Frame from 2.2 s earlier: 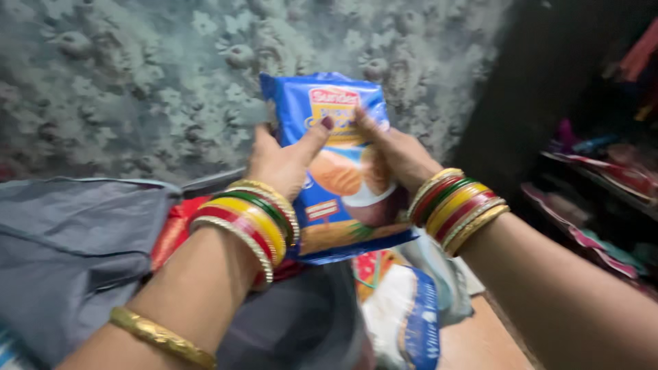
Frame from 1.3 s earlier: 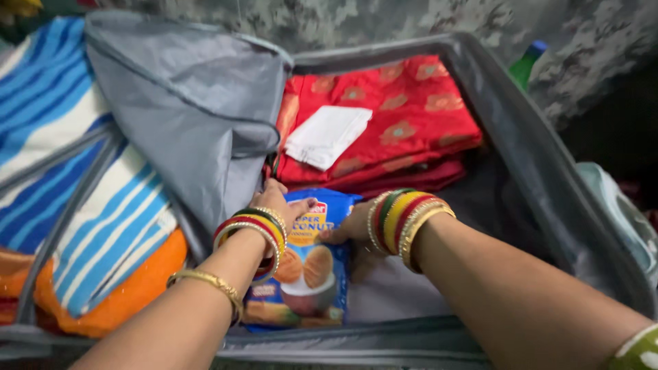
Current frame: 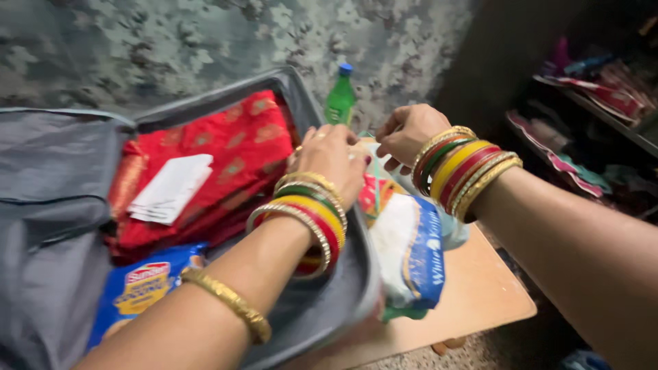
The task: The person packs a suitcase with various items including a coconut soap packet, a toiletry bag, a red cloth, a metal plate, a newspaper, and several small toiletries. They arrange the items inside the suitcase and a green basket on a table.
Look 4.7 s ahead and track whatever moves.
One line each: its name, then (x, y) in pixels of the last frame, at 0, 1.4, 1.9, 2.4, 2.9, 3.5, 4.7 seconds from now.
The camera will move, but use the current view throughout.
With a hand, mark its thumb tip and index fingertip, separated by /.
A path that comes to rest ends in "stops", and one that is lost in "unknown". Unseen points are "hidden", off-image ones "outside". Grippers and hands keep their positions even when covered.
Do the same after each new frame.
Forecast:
White Knight tissue pack: (406, 252) (520, 161) (447, 69) (231, 153) (224, 252) (267, 283) (225, 258)
left hand: (361, 158)/(350, 142) (474, 172)/(399, 137) (381, 101)/(354, 53) (194, 97)/(157, 114) (206, 204)/(194, 193) (249, 240)/(236, 230) (359, 155)/(355, 140)
right hand: (382, 143)/(382, 140) (528, 147)/(503, 127) (457, 78)/(429, 56) (245, 96)/(262, 72) (251, 208)/(260, 195) (281, 252)/(268, 214) (379, 145)/(379, 145)

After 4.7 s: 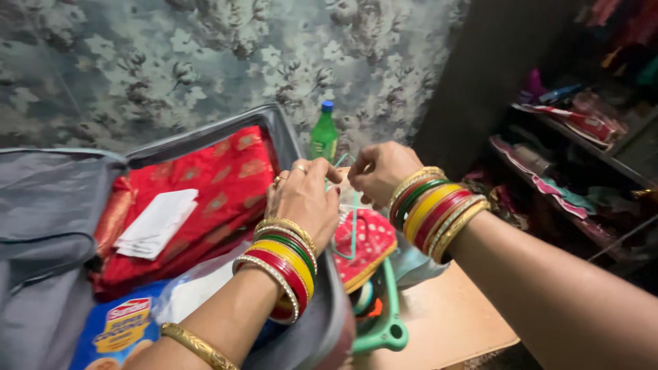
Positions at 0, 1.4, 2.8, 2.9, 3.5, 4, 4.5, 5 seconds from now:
light blue toiletry bag: (413, 257) (413, 257) (420, 233) (427, 234) (453, 122) (252, 180) (182, 286) (162, 295)
left hand: (334, 191)/(331, 176) (386, 223)/(366, 196) (422, 219)/(409, 218) (430, 229)/(416, 221) (441, 101)/(430, 92) (200, 137)/(205, 126) (107, 266)/(121, 234) (49, 298)/(50, 258)
right hand: (354, 180)/(355, 179) (444, 197)/(420, 177) (436, 227)/(444, 230) (443, 223)/(452, 230) (494, 98)/(497, 115) (264, 144)/(283, 147) (188, 266)/(193, 245) (186, 278)/(189, 250)

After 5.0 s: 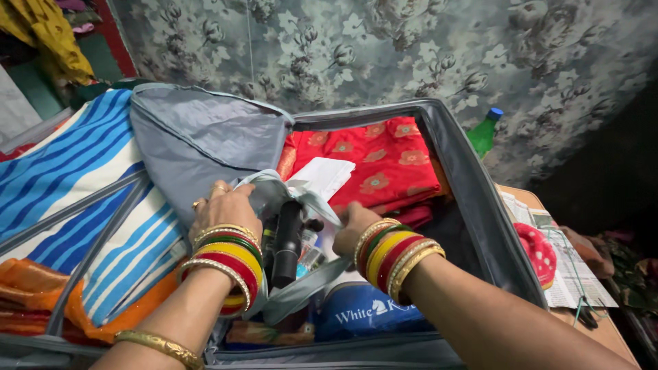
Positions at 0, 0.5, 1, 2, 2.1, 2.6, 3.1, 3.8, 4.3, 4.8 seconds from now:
light blue toiletry bag: (288, 247) (294, 245) (208, 230) stops
red polka-dot cloth pouch: (535, 255) (535, 255) (541, 225) (553, 170) (536, 139) (446, 142) (402, 176) stops
beige mesh pouch with daisy: (522, 244) (522, 244) (522, 244) (522, 244) (522, 244) (522, 244) (548, 255) (580, 269) (566, 265) (561, 273)
left hand: (249, 221)/(253, 189) (268, 210)/(266, 186) (436, 193)/(433, 168) (561, 195)/(552, 135) (547, 170)/(546, 96) (466, 154)/(467, 128) (554, 214)/(536, 182) (578, 241)/(542, 221) (570, 261)/(559, 253) (557, 266)/(562, 260)
right hand: (335, 244)/(338, 220) (314, 223)/(300, 197) (452, 196)/(441, 177) (608, 149)/(590, 140) (587, 130)/(571, 117) (483, 146)/(487, 135) (477, 282)/(476, 257) (594, 264)/(586, 255) (546, 279)/(565, 261) (568, 277)/(570, 260)

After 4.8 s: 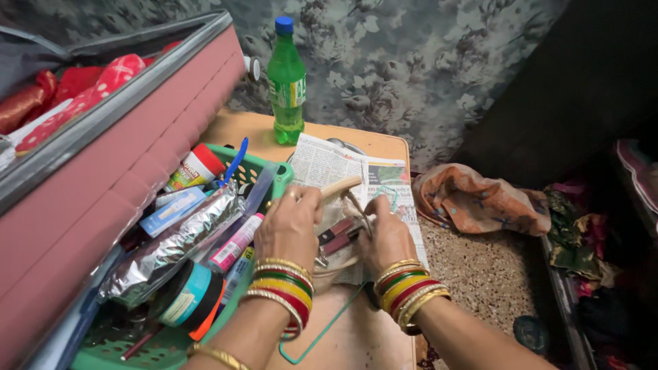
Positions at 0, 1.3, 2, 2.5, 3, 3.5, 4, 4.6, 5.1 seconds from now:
beige mesh pouch with daisy: (337, 228) (360, 240) (240, 161) (255, 214) stops
thin teal hanger: (334, 303) (334, 303) (334, 303) (334, 303) (291, 321) outside stops
folded newspaper: (355, 195) (355, 195) (355, 195) (355, 195) (355, 195) (355, 195) (368, 221) (394, 247) (385, 201)
left hand: (305, 219)/(314, 211) (338, 246)/(345, 240) (257, 189)/(250, 156) (351, 236)/(343, 211) (347, 274)/(352, 255) (341, 298)/(330, 280) (343, 251)/(294, 203) (352, 247)/(352, 218) (369, 201)/(335, 182)
right hand: (366, 234)/(373, 211) (380, 267)/(392, 218) (265, 233)/(269, 207) (389, 243)/(368, 218) (375, 252)/(371, 246) (377, 256)/(370, 245) (366, 234)/(401, 225) (413, 250)/(451, 245) (421, 204)/(424, 193)

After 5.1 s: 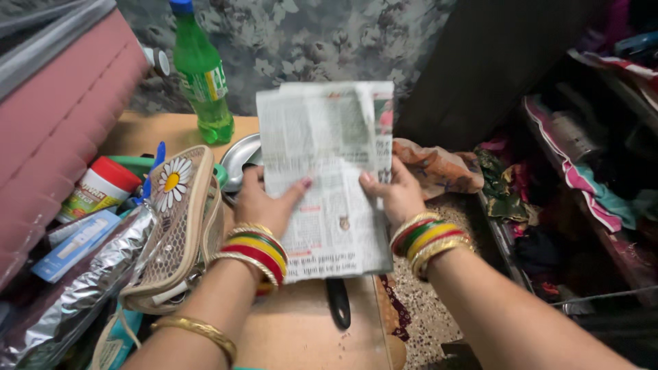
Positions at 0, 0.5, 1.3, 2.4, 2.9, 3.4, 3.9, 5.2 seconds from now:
folded newspaper: (327, 180) (239, 89) (201, 128) (217, 127) (192, 75) outside hidden hidden
black-handled knife: (338, 300) (338, 300) (297, 169) (191, 78) (149, 23) hidden hidden hidden
round steel plate: (245, 162) (245, 162) (245, 162) (287, 170) (306, 178) (275, 118) (21, 94) outside
steel tumbler: (260, 156) (260, 156) (260, 156) (272, 152) (284, 161) (266, 97) outside outside
steel spoon: hidden hidden hidden hidden (265, 196) (236, 131) outside hidden
left hand: (307, 184)/(269, 171) (237, 127)/(235, 121) (199, 135)/(194, 130) (197, 135)/(196, 116) (169, 108)/(174, 86) outside unknown
right hand: (361, 176)/(364, 165) (324, 196)/(333, 179) (306, 149)/(303, 139) (309, 194)/(334, 187) (353, 191)/(367, 181) (343, 121)/(357, 113) (137, 70)/(147, 68) outside

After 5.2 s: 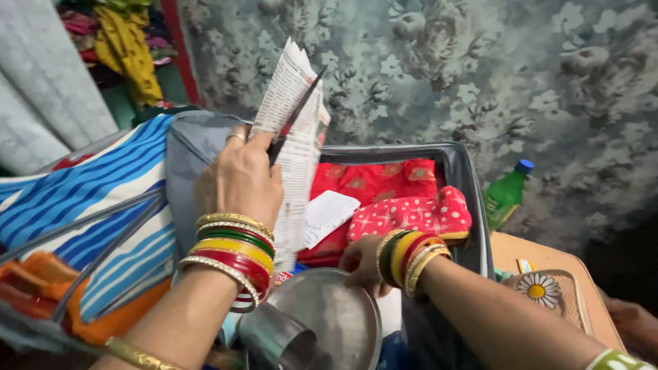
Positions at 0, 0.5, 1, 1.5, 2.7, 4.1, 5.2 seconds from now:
folded newspaper: (296, 149) (300, 195) (364, 312) (366, 318) stops
black-handled knife: (293, 123) (316, 152) (364, 235) (366, 260) (405, 304) hidden hidden
round steel plate: (319, 324) (294, 295) (294, 295) (294, 295) (294, 295) (321, 327) (316, 332)
steel tumbler: (276, 337) (246, 317) stops
left hand: (278, 165)/(272, 137) (319, 183)/(310, 178) (369, 266)/(349, 256) (369, 291)/(346, 277) (412, 280)/(426, 292) (329, 290)/(337, 268) (322, 284)/(327, 260)
right hand: (345, 277)/(340, 271) (342, 206)/(350, 199) (397, 325)/(465, 236) (410, 312)/(422, 248) (404, 272)/(419, 284) (350, 311)/(329, 298) (359, 291)/(367, 290)

